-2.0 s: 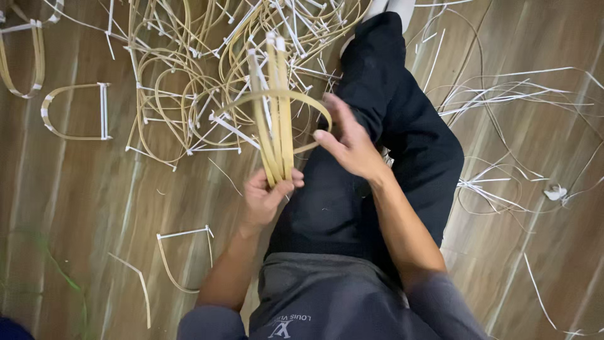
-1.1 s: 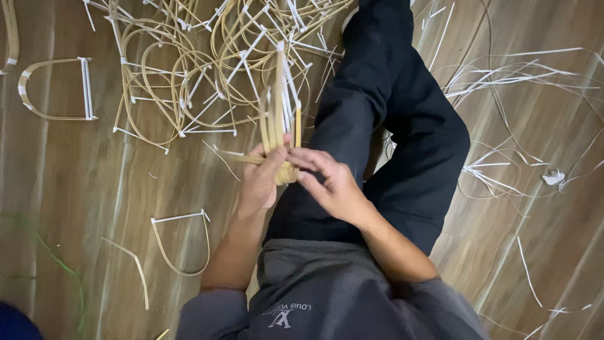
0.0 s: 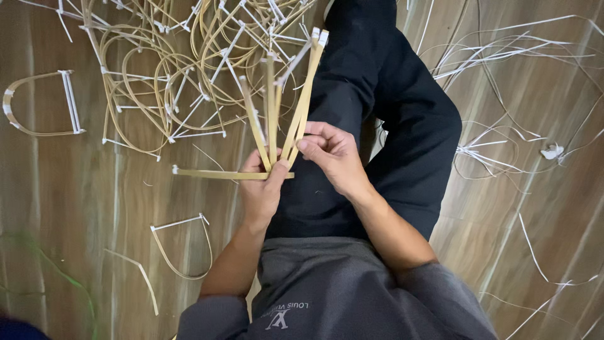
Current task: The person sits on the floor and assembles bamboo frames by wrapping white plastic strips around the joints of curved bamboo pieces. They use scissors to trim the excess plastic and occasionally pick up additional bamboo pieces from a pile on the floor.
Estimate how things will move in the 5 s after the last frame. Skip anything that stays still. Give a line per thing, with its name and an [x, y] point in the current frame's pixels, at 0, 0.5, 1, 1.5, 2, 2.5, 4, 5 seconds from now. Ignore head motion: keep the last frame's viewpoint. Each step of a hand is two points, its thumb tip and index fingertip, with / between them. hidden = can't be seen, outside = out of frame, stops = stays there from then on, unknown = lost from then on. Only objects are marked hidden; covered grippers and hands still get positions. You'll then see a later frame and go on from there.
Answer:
pair of U-shaped bamboo frames: [302, 104] [312, 102] [303, 120] [309, 121] [301, 125] [212, 114] [189, 85] [256, 109]
bunch of several bamboo frames: [255, 132] [248, 132] [106, 69] hidden hidden hidden hidden hidden
left hand: [283, 160]/[281, 152] [271, 165]/[271, 155] [147, 85]/[135, 76] [297, 178]/[306, 170] [299, 182]/[296, 174] [187, 157]/[183, 150] [129, 148]/[132, 146] [169, 161]/[167, 162]
right hand: [303, 143]/[296, 128] [317, 129]/[316, 117] [338, 127]/[333, 102] [324, 135]/[319, 109] [306, 145]/[306, 115] [336, 135]/[329, 120] [386, 205]/[391, 204] [454, 202]/[422, 213]

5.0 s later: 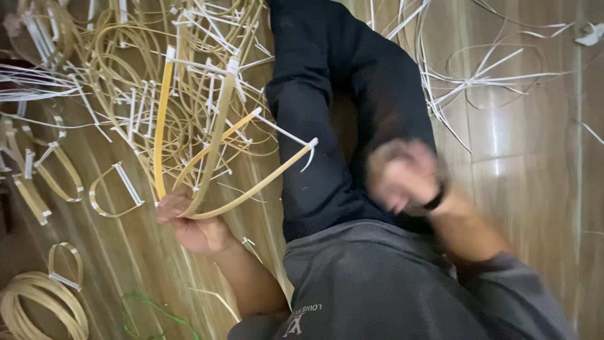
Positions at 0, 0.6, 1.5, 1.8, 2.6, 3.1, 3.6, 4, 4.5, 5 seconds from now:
pair of U-shaped bamboo frames: [217, 146] [215, 157] [218, 153] [216, 153] [140, 163] [104, 173] [113, 187] [122, 189] [125, 192] [119, 199]
black-handled scissors: [415, 184] [285, 187] [289, 173] [289, 175] [296, 188] [289, 186] [284, 180] [288, 182] [279, 175] [269, 201]
left hand: [165, 213]/[162, 214] [175, 232]/[170, 223] [184, 238]/[179, 227] [188, 236]/[183, 227] [126, 247]/[125, 254] [118, 271]/[119, 273] [127, 276]/[126, 276] [137, 276]/[136, 276] [125, 282]/[125, 287] [130, 292]/[127, 293]
right hand: [394, 157]/[376, 178] [294, 183]/[286, 222] [305, 169]/[285, 210] [305, 167]/[297, 210] [287, 211]/[295, 227] [292, 207]/[275, 221] [295, 197]/[280, 217] [291, 189]/[297, 211] [282, 192]/[268, 202] [270, 205]/[258, 228]

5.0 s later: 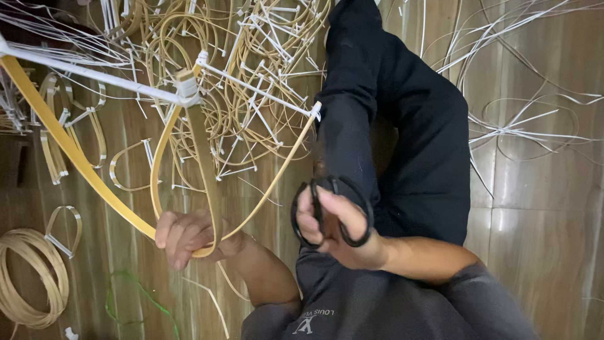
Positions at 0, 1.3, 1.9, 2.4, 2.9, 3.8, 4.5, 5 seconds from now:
pair of U-shaped bamboo frames: [179, 161] [180, 169] [185, 171] [185, 171] [189, 171] [161, 187] [224, 224] [288, 189]
black-handled scissors: [326, 189] [345, 181] [339, 180] [344, 177] [340, 176] [378, 146] hidden hidden
left hand: [170, 250]/[166, 250] [177, 251]/[178, 258] [179, 255]/[179, 259] [184, 260]/[182, 259] [184, 255]/[182, 260] [162, 261]/[167, 270] [229, 226]/[228, 215] [278, 196]/[283, 196]
right hand: [326, 192]/[309, 212] [345, 186]/[330, 205] [339, 185]/[316, 201] [344, 183]/[328, 203] [340, 182]/[323, 202] [372, 148]/[365, 170] [450, 193]/[459, 200] [424, 188]/[433, 191]

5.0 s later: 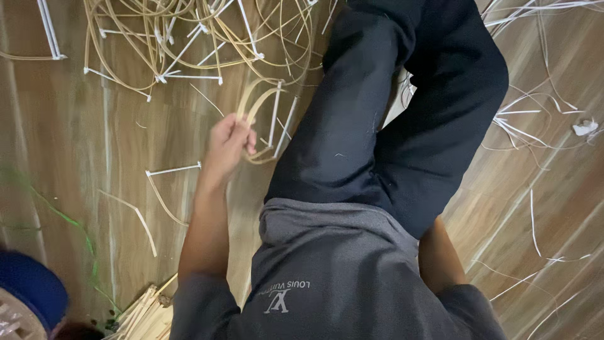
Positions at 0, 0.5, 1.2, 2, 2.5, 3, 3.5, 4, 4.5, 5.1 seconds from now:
pair of U-shaped bamboo frames: [262, 118] [275, 80] [252, 111] [253, 109] [262, 100] [274, 111] [272, 113] [278, 114] [284, 114] [286, 110]
left hand: [247, 124]/[254, 126] [245, 79]/[250, 87] [247, 132]/[253, 115] [227, 112]/[234, 124] [245, 116]/[246, 120] [258, 127]/[256, 134] [266, 119]/[268, 125] [268, 124]/[266, 129] [270, 126]/[271, 134] [273, 122]/[273, 119]
right hand: [406, 156]/[409, 159] [433, 153]/[432, 151] [466, 94]/[488, 71] [266, 100]/[246, 84] [283, 85]/[276, 56] [284, 123]/[266, 99] [282, 114]/[270, 101] [290, 106]/[276, 100] [294, 114]/[277, 104] [294, 106]/[280, 94]

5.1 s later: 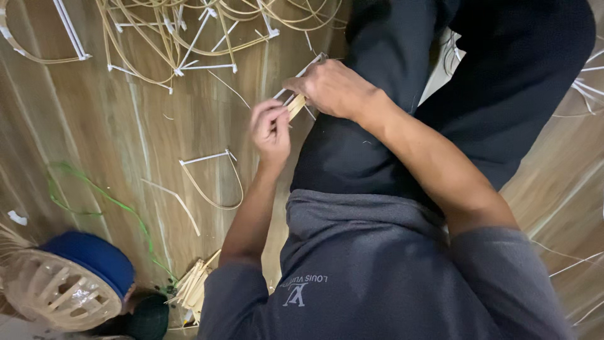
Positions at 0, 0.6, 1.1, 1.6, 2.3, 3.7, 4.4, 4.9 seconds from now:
pair of U-shaped bamboo frames: [296, 99] [288, 100] [291, 111] [286, 92] [279, 105] [281, 104] [280, 104] [287, 105]
left hand: [285, 112]/[284, 110] [262, 124]/[255, 114] [280, 123]/[292, 127] [276, 116]/[284, 121] [266, 116]/[265, 127] [272, 115]/[274, 119] [270, 114]/[275, 121] [276, 115]/[280, 123]
right hand: [304, 94]/[289, 83] [303, 93]/[286, 82] [301, 89]/[288, 71] [297, 93]/[285, 81] [292, 100]/[285, 96] [287, 107]/[273, 94] [287, 108]/[272, 93] [293, 112]/[282, 99]

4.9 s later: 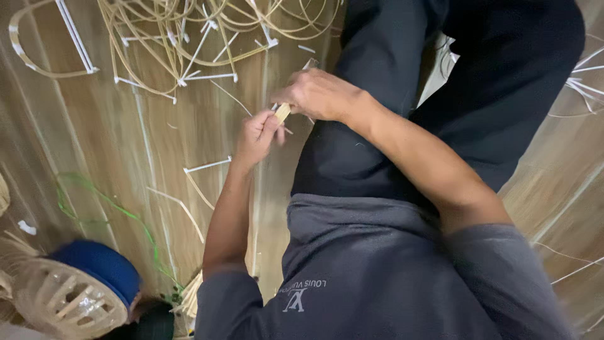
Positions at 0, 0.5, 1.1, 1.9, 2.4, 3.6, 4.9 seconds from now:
pair of U-shaped bamboo frames: [285, 108] [281, 113] [282, 81] [282, 79] [285, 83] [270, 68] outside
long white plastic strip: hidden hidden hidden hidden outside outside [370, 97]
left hand: [275, 118]/[280, 125] [270, 120]/[274, 130] [247, 118]/[256, 127] [254, 113]/[267, 122] [259, 115]/[269, 123] [243, 111]/[251, 119] [268, 45]/[283, 71]
right hand: [291, 114]/[279, 103] [291, 120]/[277, 106] outside outside outside outside [461, 143]/[441, 144]

